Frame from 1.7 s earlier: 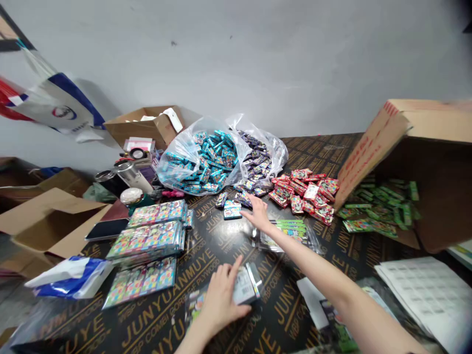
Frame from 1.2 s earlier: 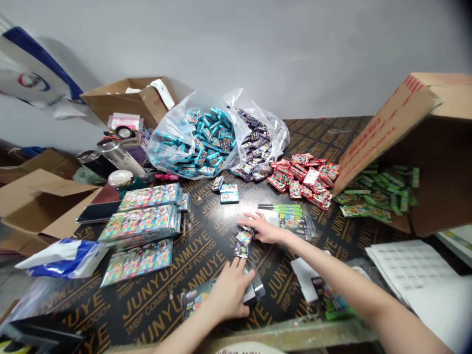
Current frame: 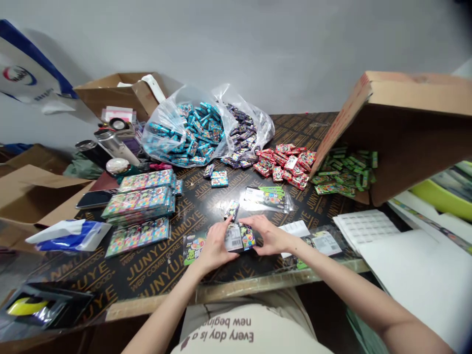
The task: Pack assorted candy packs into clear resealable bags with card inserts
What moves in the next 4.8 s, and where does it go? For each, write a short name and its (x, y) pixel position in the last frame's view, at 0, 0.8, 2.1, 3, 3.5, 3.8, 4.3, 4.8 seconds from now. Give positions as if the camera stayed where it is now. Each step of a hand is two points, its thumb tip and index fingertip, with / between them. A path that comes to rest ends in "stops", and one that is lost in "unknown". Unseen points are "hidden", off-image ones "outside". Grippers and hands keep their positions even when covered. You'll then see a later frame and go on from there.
clear resealable bag with card insert: (214, 244) (216, 253) (214, 252) (228, 242) (221, 253) (209, 259) (209, 259) (216, 255)
red candy pack: hidden (279, 171) (246, 243) (253, 230) hidden hidden hidden hidden
green candy pack: hidden hidden hidden hidden (325, 187) (279, 206) (248, 255) (249, 248)
left hand: (235, 254)/(232, 218) (234, 256)/(242, 236) (225, 263)/(223, 225) (239, 249)/(229, 215) (229, 262)/(245, 240) (260, 240)/(256, 224) (242, 236)/(240, 226) (231, 271)/(227, 225)
right hand: (256, 250)/(239, 223) (269, 176)/(279, 162) (250, 262)/(240, 228) (258, 244)/(259, 217) (321, 189)/(335, 179) (273, 213)/(284, 188) (253, 275)/(244, 234) (254, 265)/(245, 229)

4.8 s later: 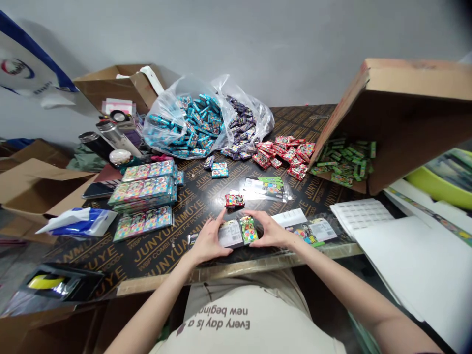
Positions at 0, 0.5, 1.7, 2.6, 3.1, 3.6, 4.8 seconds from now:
clear resealable bag with card insert: (218, 237) (238, 227) (247, 232) (250, 232) (247, 233) (246, 234) (231, 228)
left hand: (231, 251)/(227, 210) (235, 216)/(231, 205) (240, 212)/(241, 212) (246, 211)/(250, 210) (241, 213)/(243, 214) (244, 214)/(239, 216) (230, 212)/(230, 202)
right hand: (252, 245)/(244, 213) (256, 192)/(264, 185) (252, 206)/(252, 206) (289, 211)/(287, 213) (267, 197)/(270, 201) (240, 209)/(247, 209) (278, 209)/(278, 199)

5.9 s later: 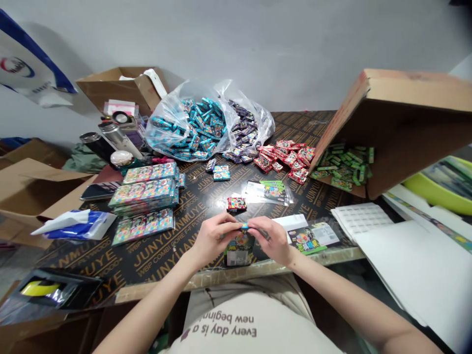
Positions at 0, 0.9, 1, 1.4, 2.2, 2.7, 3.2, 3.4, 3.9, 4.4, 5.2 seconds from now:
clear resealable bag with card insert: (237, 245) (236, 244) (236, 244) (235, 242) (143, 223) stops
clear resealable bag with card insert: hidden hidden hidden (264, 192) (249, 176) (230, 240) (238, 247) (232, 240) (233, 229) (242, 227) (249, 241)
left hand: (239, 232)/(245, 226) (229, 230)/(229, 230) (233, 231)/(229, 230) (235, 230)/(230, 220) (185, 214)/(194, 215) (229, 223)/(248, 223) (241, 237)/(246, 225) (233, 228)/(241, 225) (227, 221)/(227, 229) (237, 224)/(238, 217) (243, 225)/(243, 222)
right hand: (252, 231)/(250, 219) (231, 221)/(238, 222) (231, 219)/(238, 221) (234, 211)/(233, 203) (268, 198)/(261, 189) (246, 218)/(246, 199) (244, 235)/(236, 202) (243, 214)/(245, 192) (240, 234)/(234, 225) (247, 220)/(243, 207) (258, 220)/(253, 215)

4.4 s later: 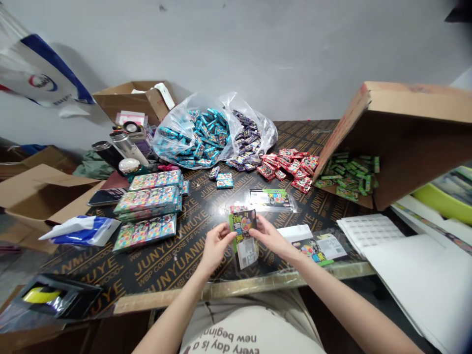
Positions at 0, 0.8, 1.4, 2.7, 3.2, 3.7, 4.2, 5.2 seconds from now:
clear resealable bag with card insert: (244, 238) (251, 252) (253, 254) (212, 252) (215, 255) (220, 252) (215, 254) (214, 258)
purple candy pack: (238, 217) (238, 217) (238, 217) (238, 217) (238, 217) (238, 217) (238, 217) (232, 229)
red candy pack: (237, 208) (237, 208) (237, 208) (237, 208) (237, 208) (237, 208) (238, 210) (262, 207)
blue candy pack: (224, 183) (224, 183) (224, 183) (218, 209) (255, 226) (249, 244) hidden hidden
left hand: (239, 234)/(240, 227) (245, 235)/(245, 232) (249, 240)/(251, 241) (213, 204)/(219, 207) (232, 268)/(231, 232) (225, 267)/(224, 226) (223, 268)/(224, 230) (228, 218)/(230, 207)
right hand: (249, 230)/(245, 217) (260, 231)/(255, 225) (267, 241)/(259, 234) (228, 203)/(220, 209) (254, 238)/(252, 213) (252, 264)/(248, 225) (245, 218)/(241, 200) (239, 246)/(237, 215)

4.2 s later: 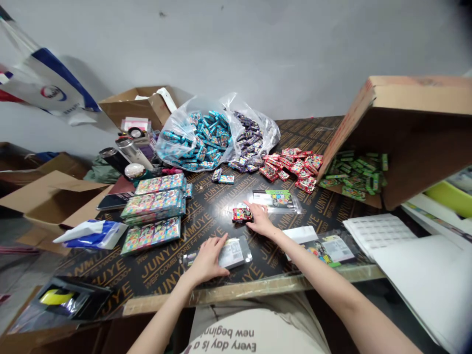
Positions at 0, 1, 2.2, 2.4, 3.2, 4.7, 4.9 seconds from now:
clear resealable bag with card insert: (219, 257) (218, 262) (224, 250) (222, 253) (225, 249) (232, 252) (232, 252)
purple candy pack: (241, 219) (235, 233) hidden hidden hidden hidden hidden
red candy pack: (241, 212) (265, 210) (263, 210) (250, 228) (254, 244) hidden hidden
green candy pack: hidden hidden hidden hidden hidden (257, 239) (252, 221)
left hand: (228, 270)/(227, 233) (231, 222)/(233, 210) (237, 261)/(236, 227) (248, 248)/(245, 225) (234, 262)/(234, 224) (251, 228)/(242, 214) (248, 225)/(238, 215)
right hand: (248, 221)/(244, 202) (242, 250)/(239, 219) (267, 214)/(267, 200) (257, 226)/(255, 226) (258, 261)/(248, 226) (265, 255)/(263, 220) (266, 232)/(268, 212)

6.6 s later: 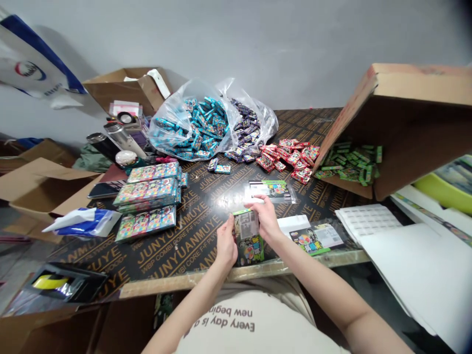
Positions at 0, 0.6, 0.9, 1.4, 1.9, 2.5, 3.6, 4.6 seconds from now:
clear resealable bag with card insert: (248, 236) (250, 237) (254, 238) (257, 237) (254, 237) (248, 240) (228, 219) (241, 236)
left hand: (234, 217)/(242, 218) (243, 214)/(240, 212) (243, 217)/(243, 219) (248, 217)/(252, 217) (246, 216)/(243, 220) (246, 218)/(243, 221) (237, 220)/(240, 206) (238, 210)/(233, 207)
right hand: (251, 205)/(256, 195) (257, 208)/(254, 209) (256, 211)/(256, 212) (299, 211)/(295, 207) (296, 210)/(296, 213) (242, 213)/(249, 213) (303, 221)/(301, 217) (303, 221)/(302, 224)

